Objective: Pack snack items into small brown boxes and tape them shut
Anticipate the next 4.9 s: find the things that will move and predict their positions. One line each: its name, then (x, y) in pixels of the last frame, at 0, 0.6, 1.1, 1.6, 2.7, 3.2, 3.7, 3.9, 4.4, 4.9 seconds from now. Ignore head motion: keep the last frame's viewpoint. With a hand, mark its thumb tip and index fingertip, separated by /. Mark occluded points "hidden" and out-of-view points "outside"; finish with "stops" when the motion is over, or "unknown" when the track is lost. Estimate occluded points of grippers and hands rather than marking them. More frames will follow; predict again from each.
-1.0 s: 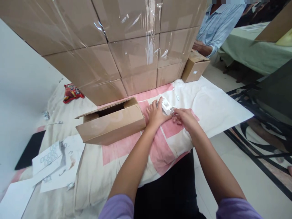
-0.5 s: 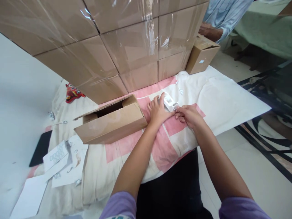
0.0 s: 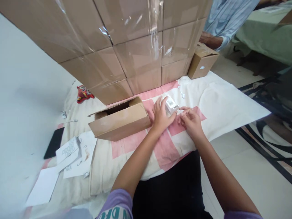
small brown cardboard box: (121, 120) (121, 120) (120, 115) (119, 112) (123, 115) (124, 112) stops
white sheet of label stickers: (67, 151) (67, 151) (67, 151) (67, 151) (67, 151) (75, 147) (39, 131) (65, 118) (77, 122) (77, 122)
piece of clear tape: (180, 112) (141, 115) (99, 119) (98, 112) (89, 115) stops
left hand: (176, 111)/(169, 99) (94, 134)/(97, 134) (103, 112)/(104, 114) (99, 108)/(97, 108) (106, 108)/(106, 105) unknown
right hand: (180, 113)/(183, 117) (141, 116)/(147, 106) (133, 109)/(125, 102) (135, 109)/(125, 104) unknown

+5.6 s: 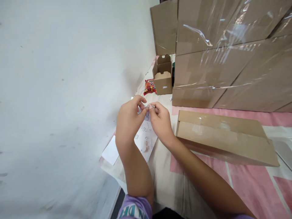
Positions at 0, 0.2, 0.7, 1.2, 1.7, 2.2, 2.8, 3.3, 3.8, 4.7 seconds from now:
small brown cardboard box: (224, 137) (224, 137) (224, 137) (232, 134) (231, 142) (231, 143) (227, 143) (230, 143) (223, 142) (218, 140)
white sheet of label stickers: (147, 117) (142, 119) (135, 131) (135, 131) (135, 131) (135, 131) (135, 131) (135, 131) hidden hidden
small white label sticker: (149, 107) (147, 110) (157, 117) (287, 152) (263, 158) (252, 165) (242, 163) hidden hidden hidden
left hand: (144, 110)/(147, 105) (144, 108)/(147, 105) (146, 100)/(147, 98) (225, 123)/(218, 111) (220, 124)/(223, 112) (221, 124)/(223, 113) (224, 126)/(222, 113) (223, 126)/(225, 113) (218, 126)/(221, 114) (206, 123)/(212, 112)
right hand: (149, 106)/(147, 109) (147, 111)/(143, 109) (164, 120)/(157, 122) outside/(282, 151) (272, 164)/(259, 162) (258, 168)/(249, 166) (249, 167)/(245, 167) (252, 160)/(252, 172) (239, 162)/(244, 161) (239, 164)/(235, 158)

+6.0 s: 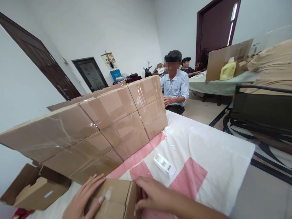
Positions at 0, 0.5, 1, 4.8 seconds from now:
small brown cardboard box with printed marks: (39, 189) (39, 189) (39, 189) outside
right hand: (134, 217)/(133, 191) outside/(133, 192) (136, 218)/(136, 194) outside

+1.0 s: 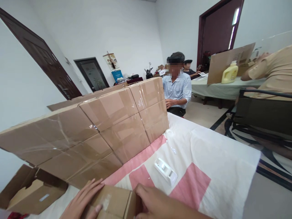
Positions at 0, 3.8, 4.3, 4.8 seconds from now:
small brown cardboard box with printed marks: (34, 192) outside outside outside

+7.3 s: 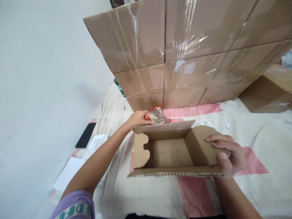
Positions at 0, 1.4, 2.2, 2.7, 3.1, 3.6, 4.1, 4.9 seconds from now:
small brown cardboard box with printed marks: (171, 151) (173, 158) (175, 154) (165, 142) (156, 132) (151, 132) stops
red snack packet: (156, 116) (170, 153) (156, 128) stops
left hand: (153, 123)/(149, 118) (162, 153)/(160, 155) (148, 152)/(157, 129) (155, 156)/(164, 142) (156, 144)/(159, 131) (222, 151)/(217, 129) (218, 144)/(207, 119) (219, 141)/(206, 120)
right hand: (219, 150)/(214, 147) (227, 147)/(219, 149) (220, 186)/(205, 152) (194, 147)/(193, 127) (229, 125)/(222, 127) (222, 123)/(217, 136) (219, 134)/(219, 140) (223, 141)/(232, 153)

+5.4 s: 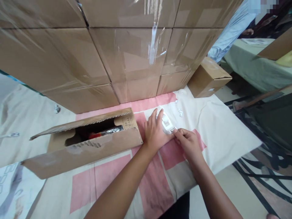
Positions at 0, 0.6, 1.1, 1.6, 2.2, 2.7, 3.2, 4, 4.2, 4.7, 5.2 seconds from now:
small brown cardboard box with printed marks: (87, 143) (87, 143) (87, 143) (87, 143) (87, 143) (108, 140) (122, 141) (117, 143) (119, 142) (118, 145) (113, 144)
piece of clear tape: (174, 131) (176, 132) (176, 135) hidden hidden hidden (132, 143) (128, 143) stops
left hand: (172, 129)/(162, 110) (172, 129)/(162, 110) (170, 130)/(163, 112) (176, 127)/(173, 115) (138, 140)/(148, 144) (98, 99)/(101, 109) (117, 111)/(106, 102) (92, 112)/(90, 98) (95, 110)/(92, 95) (106, 109)/(84, 80) (95, 124)/(80, 99)
right hand: (173, 129)/(182, 141) (173, 130)/(181, 141) (172, 132)/(178, 142) (188, 134)/(184, 141) (155, 120)/(154, 104) (121, 156)/(124, 113) (139, 151)/(129, 135) (137, 151)/(129, 133) (138, 151)/(130, 132) (137, 154)/(128, 134) (135, 149)/(129, 133)

